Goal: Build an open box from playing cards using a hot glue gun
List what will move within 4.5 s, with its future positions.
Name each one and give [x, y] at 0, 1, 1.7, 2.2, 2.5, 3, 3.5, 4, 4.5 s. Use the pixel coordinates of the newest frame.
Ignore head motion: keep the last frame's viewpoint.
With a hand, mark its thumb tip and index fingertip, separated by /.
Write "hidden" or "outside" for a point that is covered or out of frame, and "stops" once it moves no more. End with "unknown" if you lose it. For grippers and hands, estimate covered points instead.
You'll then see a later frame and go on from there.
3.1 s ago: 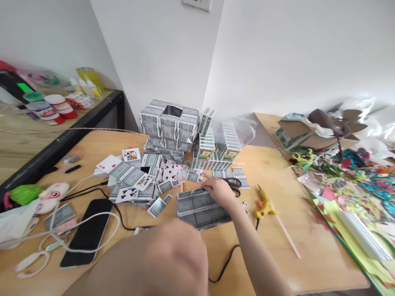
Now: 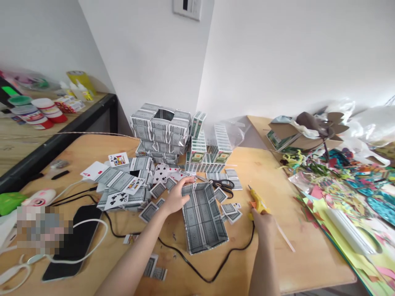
yellow hot glue gun: hidden [218, 185] [213, 185] [212, 184] [212, 185] [221, 182] [229, 187] [222, 182] [218, 181]
left hand: [188, 195]/[194, 180] [185, 184]/[189, 182] stops

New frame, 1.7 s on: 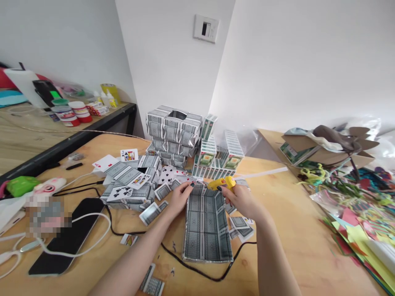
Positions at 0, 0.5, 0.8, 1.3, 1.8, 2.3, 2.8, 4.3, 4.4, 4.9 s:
yellow hot glue gun: [223, 184] [221, 184] [222, 184] [231, 182] [241, 189] [233, 183] [228, 181] [274, 214] stops
left hand: [192, 187]/[196, 188] [192, 187]/[196, 187] [192, 187]/[196, 187] [193, 188]/[196, 189] [192, 187]/[196, 188] [193, 187]/[197, 187] [194, 187]/[198, 189] [193, 187]/[197, 187] [194, 187]/[199, 185] [206, 184]/[209, 186]
right hand: [221, 188]/[229, 205] [221, 188]/[226, 200] [221, 188]/[226, 199] [230, 186]/[234, 197] [238, 192]/[244, 205] [233, 189]/[245, 198] [228, 187]/[243, 194] [275, 208]/[282, 228] [270, 207]/[276, 225] [223, 198]/[224, 186]

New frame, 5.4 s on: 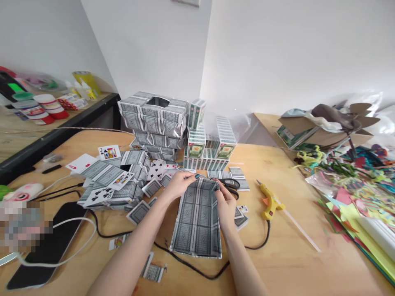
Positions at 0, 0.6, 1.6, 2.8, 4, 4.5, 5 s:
right hand: [217, 190]/[215, 179] [216, 189]/[214, 180] [217, 187]/[220, 185] [215, 185]/[216, 183] [210, 186]/[212, 181] stops

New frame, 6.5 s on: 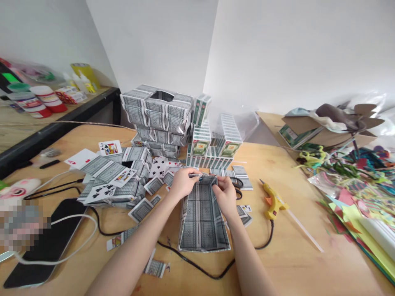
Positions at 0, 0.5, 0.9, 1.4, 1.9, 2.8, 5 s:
open playing-card box: [204, 214] [203, 214] [203, 214] [204, 213] [204, 213] [204, 213] [202, 193]
left hand: [199, 178]/[202, 176] [199, 176]/[202, 176] [199, 177]/[202, 177] [199, 178]/[202, 176] [199, 179]/[202, 176] [199, 178]/[202, 175] [184, 154]/[184, 149]
right hand: [213, 185]/[216, 180] [213, 185]/[216, 180] [213, 185]/[217, 181] [216, 183]/[219, 182] [217, 183]/[218, 182] [217, 183]/[219, 182] [228, 187]/[213, 190]

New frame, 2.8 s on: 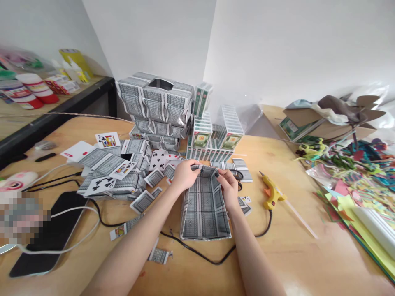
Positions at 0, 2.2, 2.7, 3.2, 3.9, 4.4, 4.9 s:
open playing-card box: [205, 204] [203, 184] [202, 187] [201, 193] [200, 183] [199, 183] [197, 185]
left hand: [199, 170]/[202, 167] [185, 146]/[184, 141] [193, 155]/[190, 145] [193, 158]/[194, 157] [193, 161]/[200, 158] [197, 160]/[201, 152] [192, 167]/[206, 149]
right hand: [218, 175]/[219, 174] [229, 179]/[213, 182] unknown

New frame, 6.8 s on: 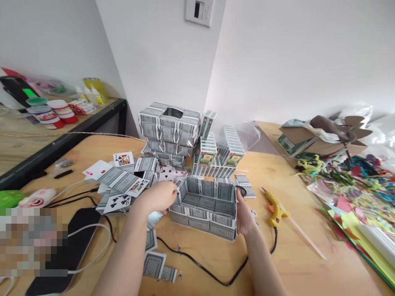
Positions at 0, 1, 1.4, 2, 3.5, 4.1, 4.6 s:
open playing-card box: [204, 207] [200, 210] [198, 209] [198, 210] [204, 216] stops
strip of joined playing cards: hidden hidden hidden hidden [211, 199] [251, 204] [242, 182]
left hand: [177, 196]/[174, 205] [193, 185]/[192, 188] [193, 182]/[196, 184] [193, 182]/[196, 185] [198, 229]/[214, 220] [224, 224]/[229, 224] [214, 219]/[212, 220]
right hand: [238, 192]/[224, 192] [220, 189]/[218, 189] [217, 185]/[216, 188] [216, 186]/[214, 189] [236, 205]/[216, 206] [253, 217]/[244, 199] [242, 196]/[241, 182]

